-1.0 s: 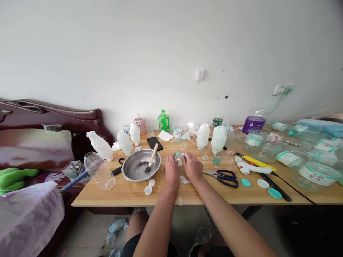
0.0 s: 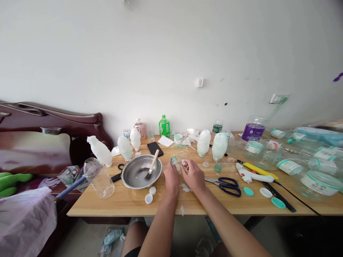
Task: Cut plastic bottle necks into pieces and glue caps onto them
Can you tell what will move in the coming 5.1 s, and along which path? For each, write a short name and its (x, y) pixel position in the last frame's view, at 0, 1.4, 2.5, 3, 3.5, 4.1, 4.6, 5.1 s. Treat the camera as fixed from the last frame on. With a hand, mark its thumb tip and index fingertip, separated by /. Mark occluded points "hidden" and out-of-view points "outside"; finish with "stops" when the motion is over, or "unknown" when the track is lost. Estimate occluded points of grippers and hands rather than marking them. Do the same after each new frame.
clear cut bottle neck with teal ring: (176, 164) hidden hidden hidden (139, 173) (158, 195) (175, 230) (191, 234)
white tissue sheet: (191, 132) (191, 132) (191, 132) (190, 131) (203, 73) (186, 244) (190, 227) (190, 215)
right hand: (182, 164)/(183, 162) (175, 136)/(173, 133) (158, 139)/(160, 136) (185, 126)/(188, 124) (196, 87)/(198, 85) (198, 236)/(183, 233) outside/(188, 238) (211, 240)/(193, 233)

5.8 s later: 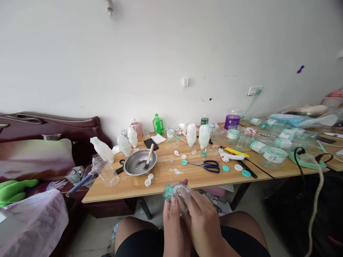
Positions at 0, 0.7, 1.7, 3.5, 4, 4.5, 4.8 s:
clear cut bottle neck with teal ring: (176, 196) (182, 200) (172, 205) hidden hidden (172, 199) (165, 204)
white tissue sheet: (183, 196) (189, 206) (176, 210) (176, 201) (178, 202) (176, 200) (174, 203)
left hand: (172, 196)/(180, 185) (178, 201)/(190, 197) (164, 203)/(177, 199) unknown
right hand: (181, 201)/(176, 192) (187, 209)/(184, 201) (178, 210)/(175, 218) (174, 205)/(168, 200) (177, 205)/(172, 203) (176, 205)/(173, 205) (183, 208)/(174, 201)

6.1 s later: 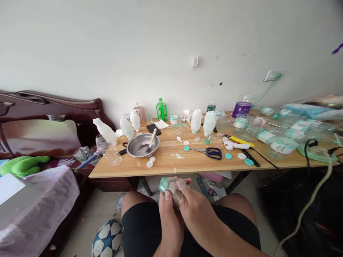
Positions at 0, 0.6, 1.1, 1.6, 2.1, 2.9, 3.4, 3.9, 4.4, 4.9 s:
clear cut bottle neck with teal ring: (171, 187) (153, 168) (165, 170) (170, 179) (176, 183) (175, 186) (174, 187) (183, 186) (186, 190) (185, 193)
white tissue sheet: (176, 189) (182, 198) (183, 213) (187, 214) (193, 214) (195, 213) (196, 213) (199, 207) (197, 210) (201, 215)
left hand: (168, 190)/(176, 181) (145, 163)/(159, 161) (157, 166)/(175, 165) (163, 180)/(174, 169) (166, 188)/(180, 175) (166, 185)/(178, 176) (161, 186)/(174, 169) (177, 187)/(182, 172) (181, 189)/(184, 177) (194, 200)/(182, 174)
right hand: (175, 195)/(171, 187) (189, 198)/(184, 197) (180, 186)/(173, 182) (181, 186)/(175, 178) (183, 188)/(176, 183) (180, 189)/(175, 190) (184, 188)/(186, 179) (187, 184)/(182, 178) (186, 190)/(183, 187) (186, 189)/(184, 191)

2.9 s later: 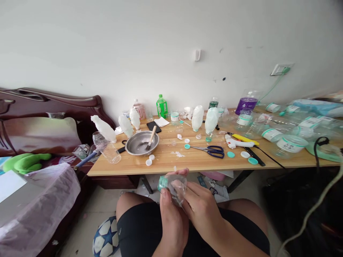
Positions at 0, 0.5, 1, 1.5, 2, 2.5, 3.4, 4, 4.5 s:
clear cut bottle neck with teal ring: (173, 186) (172, 188) (182, 186) (185, 190) (184, 193) (182, 194) (177, 189) (161, 183) (172, 189)
white tissue sheet: (194, 216) (195, 216) (199, 209) (197, 212) (201, 217) (198, 218) (180, 200) (169, 189) hidden
left hand: (163, 185)/(176, 175) (158, 186)/(173, 168) (175, 188)/(182, 171) (179, 190)/(183, 176) (193, 202)/(181, 173) (190, 200)/(181, 176) (184, 194)/(178, 174) (161, 183)/(164, 170) (174, 197)/(171, 174)
right hand: (178, 190)/(173, 190) (183, 188)/(186, 179) (186, 184)/(181, 178) (185, 190)/(182, 187) (185, 189)/(183, 192) (183, 192)/(180, 192) (178, 188)/(175, 188) (163, 185)/(159, 178) (170, 190)/(170, 190)

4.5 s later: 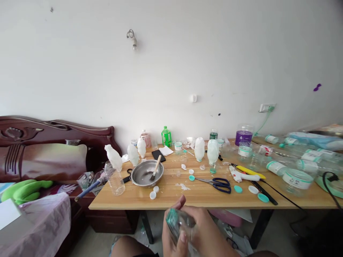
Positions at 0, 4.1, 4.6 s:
clear cut bottle neck with teal ring: (180, 223) hidden (163, 198)

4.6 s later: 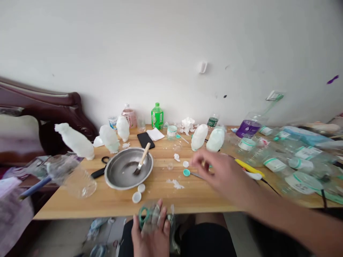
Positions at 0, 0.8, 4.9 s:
clear cut bottle neck with teal ring: (151, 218) (158, 227) hidden
left hand: (145, 214)/(152, 210) (155, 229)/(165, 219) unknown
right hand: (197, 163)/(194, 166) (175, 237)/(165, 222) (178, 194)/(175, 185)

